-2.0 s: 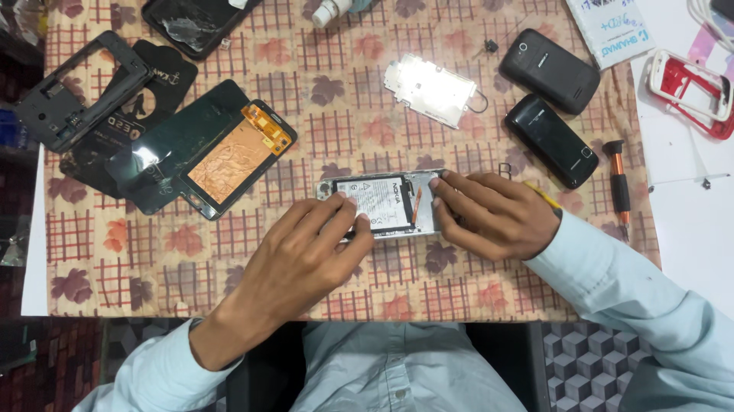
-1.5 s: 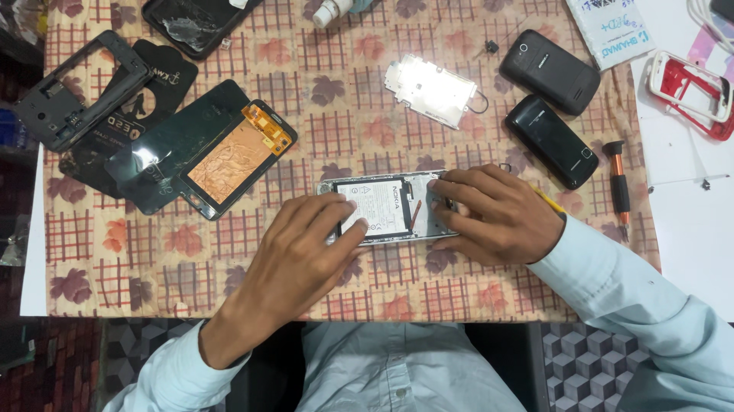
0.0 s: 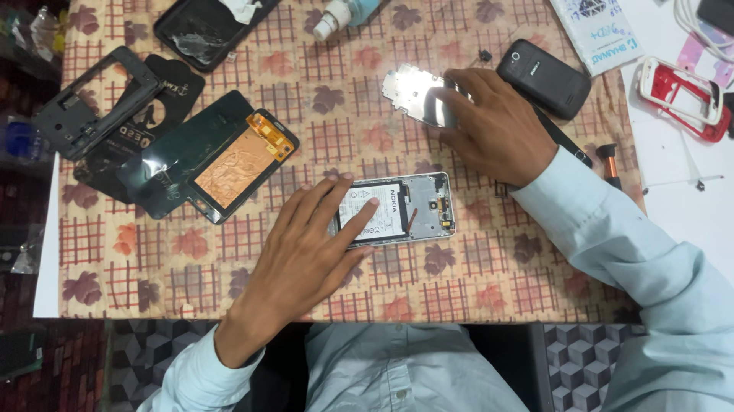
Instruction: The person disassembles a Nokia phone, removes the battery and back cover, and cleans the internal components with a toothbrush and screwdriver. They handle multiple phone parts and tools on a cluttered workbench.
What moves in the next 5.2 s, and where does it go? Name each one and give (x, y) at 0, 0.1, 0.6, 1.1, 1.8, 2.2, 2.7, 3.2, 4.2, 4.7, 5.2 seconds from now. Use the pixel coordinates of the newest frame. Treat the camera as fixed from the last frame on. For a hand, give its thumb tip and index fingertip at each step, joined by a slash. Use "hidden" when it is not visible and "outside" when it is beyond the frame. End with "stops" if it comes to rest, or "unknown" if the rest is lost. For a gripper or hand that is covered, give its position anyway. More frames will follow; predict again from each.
opened Nokia smartphone with exposed battery: (385, 211) (383, 210) (387, 202) (391, 196) (388, 174) (384, 169) (382, 155) (377, 145) stops
silver metal shield plate: (425, 96) (424, 95) (421, 96) (423, 98) (425, 100) (429, 101) (431, 86) (431, 97) (452, 89) (387, 147) (380, 154)
left hand: (369, 252)/(372, 201) (368, 254)/(371, 201) (370, 246)/(366, 192) (379, 242)/(370, 186) (360, 213)/(366, 160) (360, 206)/(365, 152) (362, 194)/(359, 141) (361, 182)/(360, 130) (368, 187)/(373, 118) (401, 202)/(367, 102) (345, 184)/(365, 109)
right hand: (440, 135)/(435, 92) (434, 135)/(432, 95) (440, 137)/(430, 104) (438, 137)/(429, 100) (436, 134)/(442, 103) (438, 133)/(446, 93) (459, 112)/(449, 89) (440, 132)/(445, 84) (477, 107)/(466, 84) (410, 220)/(384, 156) (419, 180)/(408, 135)

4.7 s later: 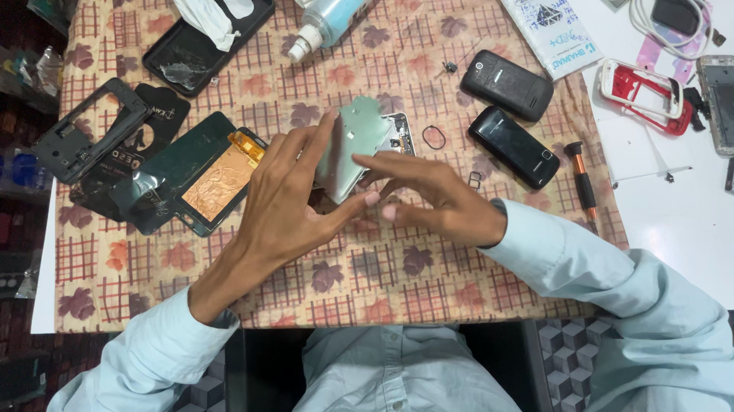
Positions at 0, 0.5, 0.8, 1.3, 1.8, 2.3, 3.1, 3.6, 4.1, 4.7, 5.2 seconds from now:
silver metal shield plate: (351, 149) (349, 158) (351, 158) (343, 152) (345, 153) (340, 154) (342, 153) (348, 158) (361, 156) (421, 78) (402, 85)
left hand: (372, 202)/(331, 110) (319, 190)/(332, 117) (330, 199)/(335, 110) (332, 190)/(327, 117) (328, 177)/(326, 137) (331, 186)/(325, 139) (332, 183)/(328, 142) (339, 185)/(338, 140) (350, 198)/(325, 116) (343, 191)/(334, 138) (340, 188)/(330, 137)
right hand: (382, 219)/(352, 159) (390, 182)/(377, 139) (382, 183)/(371, 127) (388, 181)/(374, 142) (380, 191)/(370, 140) (383, 188)/(369, 145) (386, 186)/(372, 147) (386, 187)/(370, 147) (389, 182)/(383, 153) (445, 102)/(450, 79) (443, 115)/(445, 98)

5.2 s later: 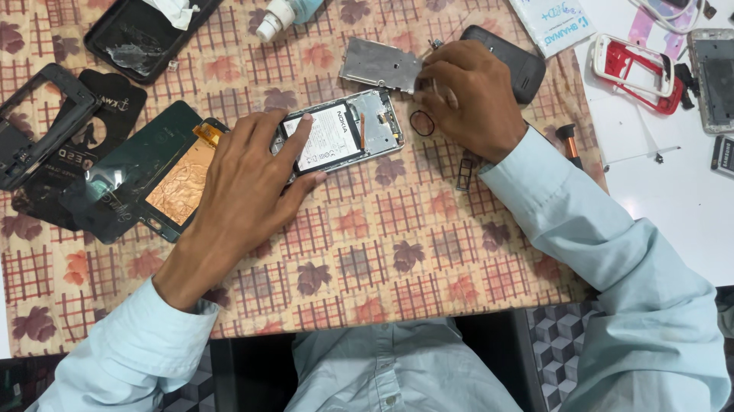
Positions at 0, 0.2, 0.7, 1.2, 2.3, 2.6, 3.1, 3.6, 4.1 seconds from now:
opened Nokia smartphone with exposed battery: (336, 135) (332, 130) (301, 98) (294, 93) stops
silver metal shield plate: (382, 65) (391, 61) (398, 58) stops
glossy black keypad phone: (497, 132) (497, 132) (497, 132) (505, 126) (390, 255) (396, 249) stops
small black SIM tray: (464, 173) (464, 173) (464, 173) (464, 173) (464, 173) (464, 173) (464, 173) (467, 165) (462, 110)
left hand: (318, 178)/(305, 122) (316, 178)/(299, 120) (285, 147)/(265, 92) (289, 148)/(271, 93) (387, 280)/(370, 226) (385, 281)/(370, 228) stops
right hand: (424, 97)/(426, 79) (440, 81)/(439, 68) (477, 62)/(483, 43) (494, 154)/(499, 96) (406, 282)/(385, 232) (502, 233)/(501, 194) (546, 170)/(548, 143) (488, 175)/(468, 161) (464, 107)/(464, 101)

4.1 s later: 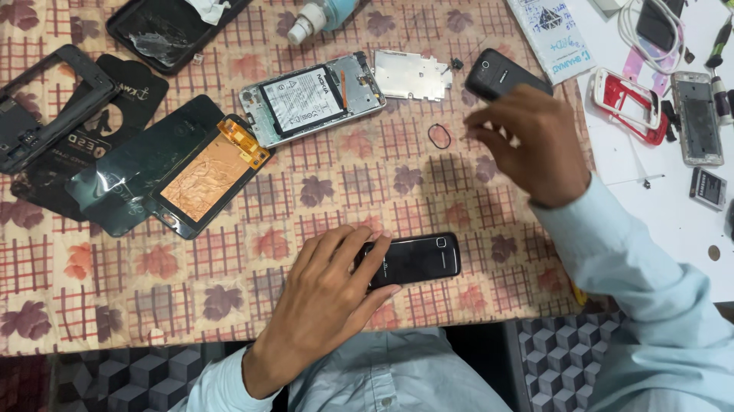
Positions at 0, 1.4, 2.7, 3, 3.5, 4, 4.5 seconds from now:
glossy black keypad phone: (407, 260) (404, 255) (423, 252) (420, 239) (412, 242) (408, 257) (401, 253)
small black SIM tray: (470, 129) (466, 88) stops
left hand: (391, 291)/(380, 240) (386, 288)/(380, 238) (431, 288)/(399, 233) (419, 270)/(399, 215) (423, 275)/(391, 204) (400, 270)/(384, 210) (422, 281)/(379, 248)
right hand: (469, 126)/(469, 120) (444, 279)/(425, 232) (445, 275)/(424, 191) (441, 252)/(420, 179) (425, 281)/(410, 189) (425, 302)/(394, 231) (417, 291)/(379, 229)

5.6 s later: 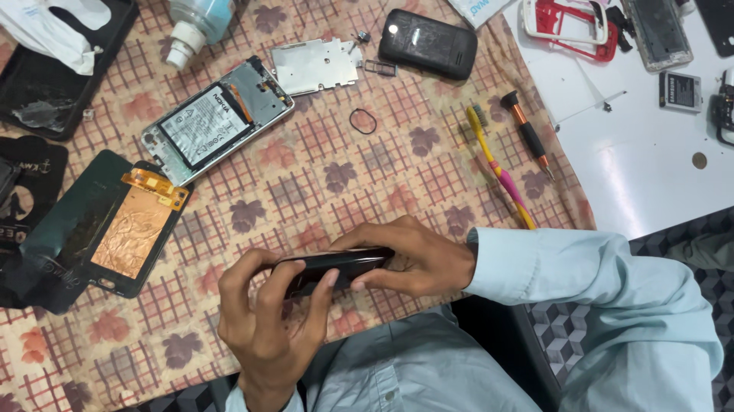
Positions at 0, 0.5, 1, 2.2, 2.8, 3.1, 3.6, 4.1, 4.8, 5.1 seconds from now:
glossy black keypad phone: (333, 269) (330, 268) (328, 273) (328, 270) (329, 278) (364, 264) (348, 262) (345, 260) (341, 279) (342, 275)
left hand: (329, 273)/(293, 263) (335, 277)/(302, 248) (336, 277)/(312, 253) (326, 284)/(299, 245) (320, 290)/(305, 275) (364, 282)/(338, 260) (322, 267)/(283, 254) (331, 259)/(282, 249) (346, 268)/(289, 266) (344, 265)/(296, 262)
right hand: (359, 286)/(333, 250) (354, 280)/(325, 246) (352, 284)/(326, 250) (359, 276)/(344, 234) (367, 272)/(357, 252) (378, 291)/(350, 265) (365, 283)/(370, 253) (363, 280)/(343, 253) (360, 304)/(322, 264) (361, 297)/(323, 263)

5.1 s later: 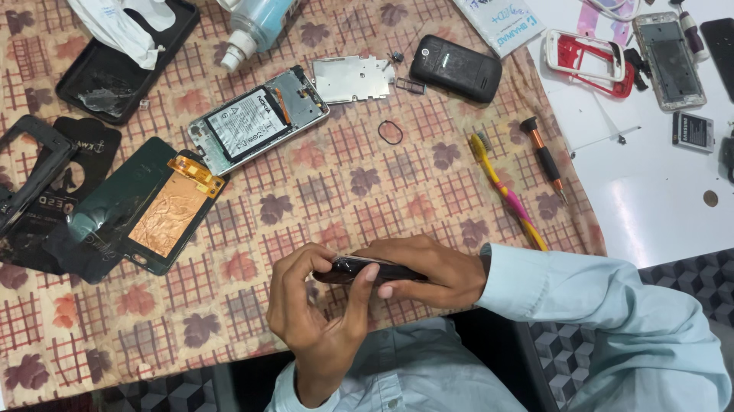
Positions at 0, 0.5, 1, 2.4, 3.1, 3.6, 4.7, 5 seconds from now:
glossy black keypad phone: (367, 271) (370, 271) (368, 266) (374, 282) (353, 262) (366, 301) (375, 269) (379, 265)
left hand: (370, 261)/(326, 254) (369, 264)/(349, 262) (362, 268)/(325, 266) (343, 295)/(342, 263) (338, 287)/(322, 263) (370, 326)/(349, 262) (386, 282)/(348, 255) (394, 277)/(354, 248)
right hand: (383, 294)/(349, 260) (381, 295)/(349, 263) (380, 295)/(343, 259) (381, 295)/(366, 273) (386, 257)/(375, 246) (393, 301)/(388, 297) (389, 274)/(358, 242) (391, 272)/(353, 232)

